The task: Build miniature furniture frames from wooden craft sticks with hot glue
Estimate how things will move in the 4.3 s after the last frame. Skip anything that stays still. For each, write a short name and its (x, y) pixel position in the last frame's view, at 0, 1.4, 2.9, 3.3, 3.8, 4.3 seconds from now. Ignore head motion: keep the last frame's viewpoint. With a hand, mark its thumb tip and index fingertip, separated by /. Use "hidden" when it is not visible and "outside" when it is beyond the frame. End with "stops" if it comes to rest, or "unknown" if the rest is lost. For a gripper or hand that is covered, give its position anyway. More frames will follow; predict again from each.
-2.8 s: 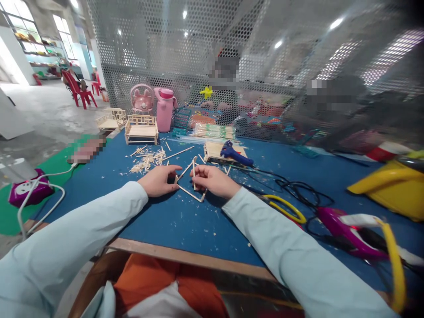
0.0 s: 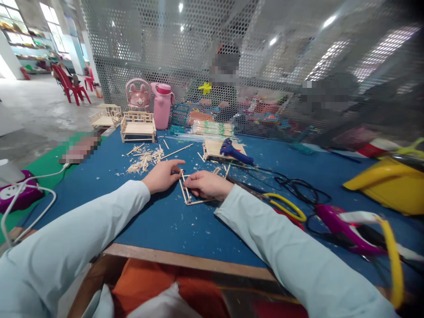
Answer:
rectangular wooden stick frame: (201, 193) (201, 193) (194, 194) (189, 194) (191, 194) (192, 193)
short wooden stick: (185, 185) (186, 186) (181, 187) (179, 185) stops
left hand: (180, 175)/(186, 163) (181, 176)/(186, 166) (180, 177)/(184, 166) (178, 176)/(180, 162) (178, 203)/(171, 196) (177, 202)/(175, 200)
right hand: (184, 184)/(190, 190) (182, 183)/(190, 189) (177, 184)/(185, 190) (176, 182)/(182, 189) stops

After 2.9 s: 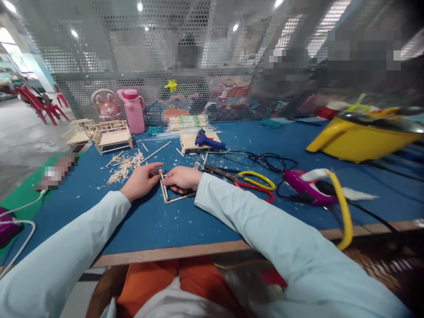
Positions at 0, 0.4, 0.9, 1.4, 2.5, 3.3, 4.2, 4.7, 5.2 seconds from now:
short wooden stick: (164, 185) (161, 184) (159, 184) (159, 184) (158, 183) hidden (183, 200) (183, 197) (186, 200)
scissors with red and yellow handles: (245, 181) (245, 181) (245, 181) (245, 181) (245, 181) (245, 181) (238, 209) (214, 227) (215, 232)
left hand: (161, 176)/(165, 165) (158, 176)/(159, 162) (161, 201)/(155, 197) (161, 200)/(160, 199) (161, 199)/(158, 201) (185, 212)/(188, 196) (184, 199)/(194, 207) (183, 201)/(194, 205) (186, 206)/(194, 211)
right hand: (160, 184)/(168, 188) (158, 182)/(164, 188) (157, 181)/(162, 188) (157, 181)/(163, 188) (157, 182)/(161, 189) (183, 206)/(186, 217) (220, 207)/(216, 195) (208, 243)/(182, 207) (216, 262)/(184, 204)

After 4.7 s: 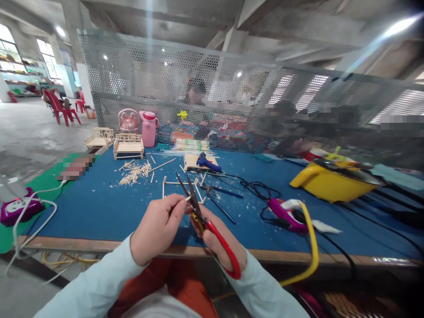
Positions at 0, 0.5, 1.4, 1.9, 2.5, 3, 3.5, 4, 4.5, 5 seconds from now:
short wooden stick: (185, 201) (187, 203) (186, 206) (186, 202) (187, 205) (186, 202) (186, 203) (168, 208) (181, 179) (173, 176)
scissors with red and yellow handles: (207, 226) (207, 229) (204, 230) (203, 228) (201, 226) (201, 227) (200, 226) (240, 213) (244, 205) (244, 205)
left hand: (186, 202)/(193, 209) (187, 207)/(192, 213) (187, 209)/(194, 205) (184, 207)/(189, 202) (183, 208)/(191, 203) (179, 205)/(188, 201) (182, 206)/(190, 202) (161, 214)/(172, 205) (176, 177)/(183, 162) (163, 183)/(166, 168)
right hand: (202, 233)/(183, 210) (207, 245)/(186, 207) (191, 234)/(185, 211) (195, 237)/(184, 210) (201, 233)/(182, 221) (200, 244)/(181, 207) (201, 238)/(181, 216) (233, 209)/(236, 203) (191, 183)/(187, 181) (174, 188)/(174, 186)

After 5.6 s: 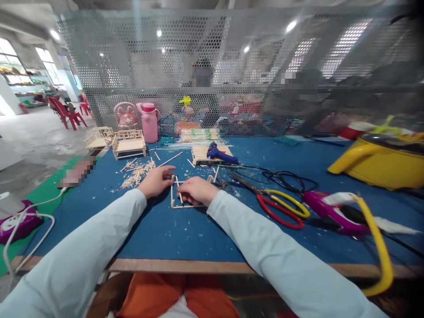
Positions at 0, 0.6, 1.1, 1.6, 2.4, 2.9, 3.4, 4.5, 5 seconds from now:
rectangular wooden stick frame: (191, 196) (188, 190) (191, 196) (190, 197) (190, 196) (191, 195) (192, 195) (188, 192) (181, 192)
short wooden stick: (179, 190) (178, 187) (177, 189) (175, 192) (173, 191) (173, 190) (173, 190) (197, 166) (188, 165)
left hand: (172, 182)/(176, 169) (167, 184)/(171, 175) (172, 188)/(173, 177) (172, 181)/(177, 180) (162, 196)/(170, 183) (173, 206)/(174, 201) (174, 204)/(174, 206) (166, 193)/(164, 198) (156, 183)/(155, 189)
right hand: (177, 191)/(178, 195) (177, 191)/(176, 186) (175, 194)/(174, 191) (174, 196)/(173, 194) (170, 192)/(173, 191) (169, 191)/(172, 190) (169, 190)/(172, 190) (193, 167)/(192, 161) (188, 174)/(184, 174)

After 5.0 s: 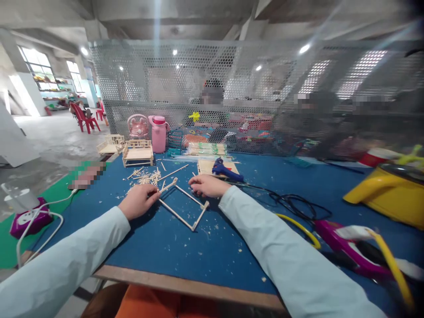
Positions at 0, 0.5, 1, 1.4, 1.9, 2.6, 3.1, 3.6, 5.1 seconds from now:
rectangular wooden stick frame: (184, 206) (181, 199) (190, 224) (191, 229) stops
short wooden stick: (193, 178) (199, 174) (188, 199) (187, 200) stops
blue hot glue gun: (225, 171) (225, 171) (225, 171) (225, 171) (225, 171) (225, 171) (225, 171) (225, 171) (237, 161)
left hand: (160, 193)/(158, 199) (162, 181)/(163, 183) (180, 197)/(178, 204) (176, 199)/(176, 203) (173, 202)/(175, 200) (174, 200)/(174, 202) (172, 204)/(174, 201) (171, 206)/(172, 199) (172, 208)/(172, 202)
right hand: (191, 188)/(188, 187) (199, 174)/(201, 183) (198, 203)/(196, 198) (198, 203)/(197, 203) (197, 202)/(197, 204) (198, 203)/(197, 202) (198, 203)/(197, 202) (198, 206)/(194, 199) (233, 160)/(231, 165)

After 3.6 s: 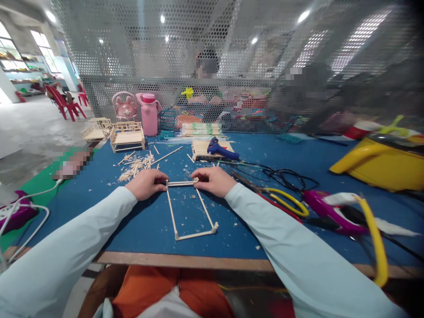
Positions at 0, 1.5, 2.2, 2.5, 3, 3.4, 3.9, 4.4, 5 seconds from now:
blue hot glue gun: (221, 150) (234, 137) (226, 182) (225, 181) (225, 182) (226, 186) (229, 188) (193, 177) (193, 177)
left hand: (167, 188)/(168, 182) (168, 191)/(168, 185) (171, 187)/(168, 186) (171, 186)/(168, 187) (171, 185)/(169, 187) (171, 185)/(169, 187) (168, 188)/(168, 186) (160, 176)/(161, 175) (161, 178)/(162, 178)
right hand: (195, 186)/(190, 180) (230, 137)/(228, 143) (232, 189)/(237, 200) (229, 189)/(238, 199) (228, 189)/(230, 195) (230, 194)/(226, 195) (228, 195)/(222, 184) (196, 183)/(196, 185) (196, 183)/(195, 181)

